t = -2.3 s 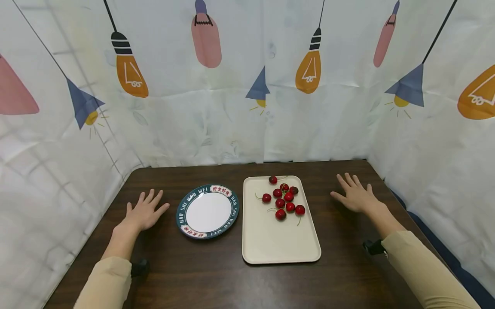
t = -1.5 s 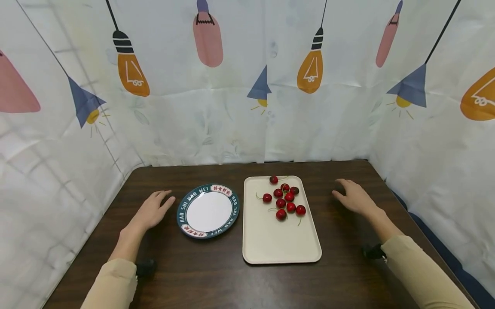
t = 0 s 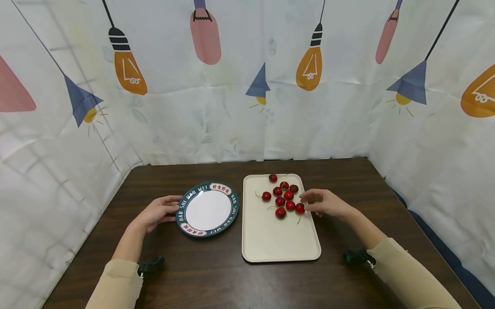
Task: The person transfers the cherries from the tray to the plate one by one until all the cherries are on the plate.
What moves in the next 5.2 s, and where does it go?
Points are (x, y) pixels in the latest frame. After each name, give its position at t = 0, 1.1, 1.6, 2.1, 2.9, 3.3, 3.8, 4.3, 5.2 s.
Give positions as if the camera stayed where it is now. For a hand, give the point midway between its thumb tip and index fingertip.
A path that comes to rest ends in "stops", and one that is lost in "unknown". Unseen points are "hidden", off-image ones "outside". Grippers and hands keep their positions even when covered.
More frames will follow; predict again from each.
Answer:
red cherry: (300, 209) (299, 211) (299, 209) (296, 202) (281, 199) (269, 200) (255, 200) (243, 202) (224, 210)
right hand: (297, 204) (292, 213) (292, 211) (289, 204) (273, 200) (261, 202) (248, 201) (235, 204) (216, 211)

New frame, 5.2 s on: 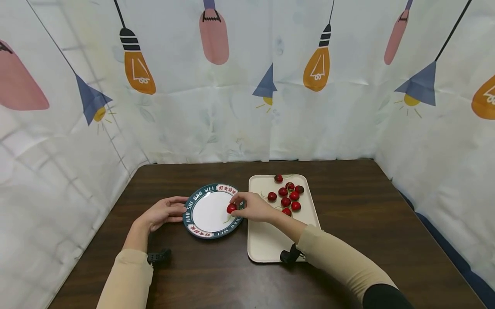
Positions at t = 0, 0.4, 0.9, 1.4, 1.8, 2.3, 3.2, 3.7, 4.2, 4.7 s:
red cherry: (232, 209) (223, 200) stops
right hand: (222, 211) (224, 209) (241, 204) (258, 199) (272, 195) (289, 189) (292, 188) (291, 190) (293, 189) (298, 186)

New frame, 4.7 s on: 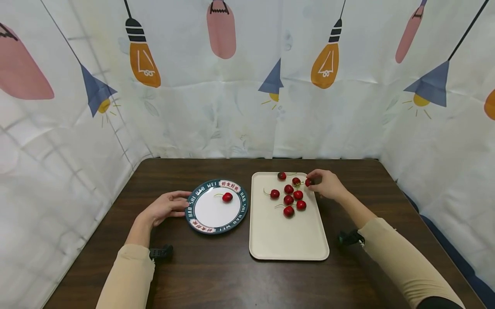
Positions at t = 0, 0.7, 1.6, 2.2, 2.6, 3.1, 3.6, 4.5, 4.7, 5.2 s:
dark red cherry: (309, 183) (307, 180) (286, 177) (268, 183) (254, 188) (240, 192) (231, 195) (226, 199) stops
right hand: (301, 184) (300, 181) (279, 178) (258, 184) (244, 191) (230, 195) (221, 198) (215, 198) (219, 196) (236, 193)

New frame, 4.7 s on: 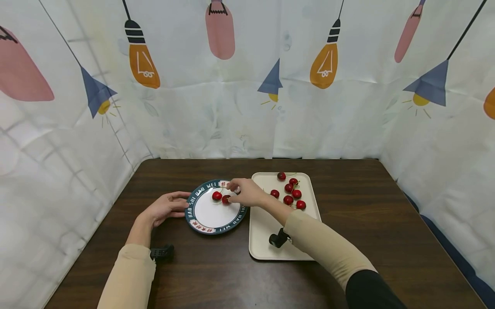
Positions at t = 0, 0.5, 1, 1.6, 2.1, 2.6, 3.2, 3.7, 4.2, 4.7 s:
right hand: (219, 196) (235, 193) (254, 189) (273, 181) (285, 176) (285, 180) (285, 183) (286, 184) (286, 185) (288, 179)

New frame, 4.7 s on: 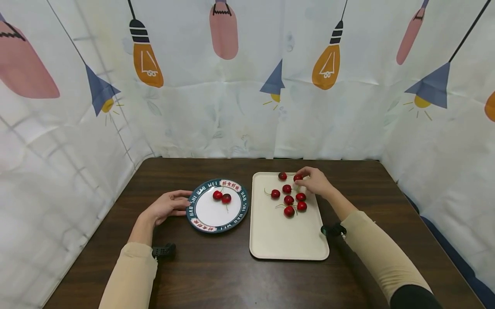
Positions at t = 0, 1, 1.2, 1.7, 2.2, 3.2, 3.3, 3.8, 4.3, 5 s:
red cherry: (298, 179) (280, 177) (274, 178) (258, 185) (246, 192) (235, 203) stops
right hand: (289, 179) (271, 178) (265, 180) (248, 186) (235, 194) (247, 190) (250, 190) (263, 189) (279, 188) (294, 192)

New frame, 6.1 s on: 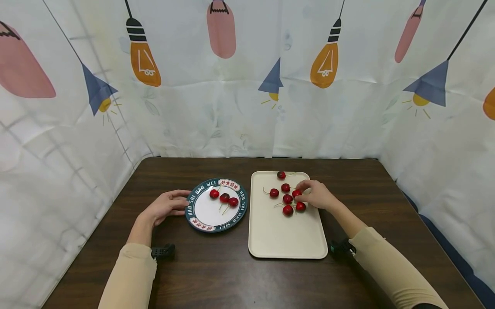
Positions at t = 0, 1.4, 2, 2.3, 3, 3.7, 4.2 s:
red cherry: (296, 194) (301, 180) (287, 181) (276, 185) (252, 197) (236, 208) (225, 211)
right hand: (289, 195) (293, 181) (279, 182) (267, 186) (242, 199) (225, 211) (226, 211)

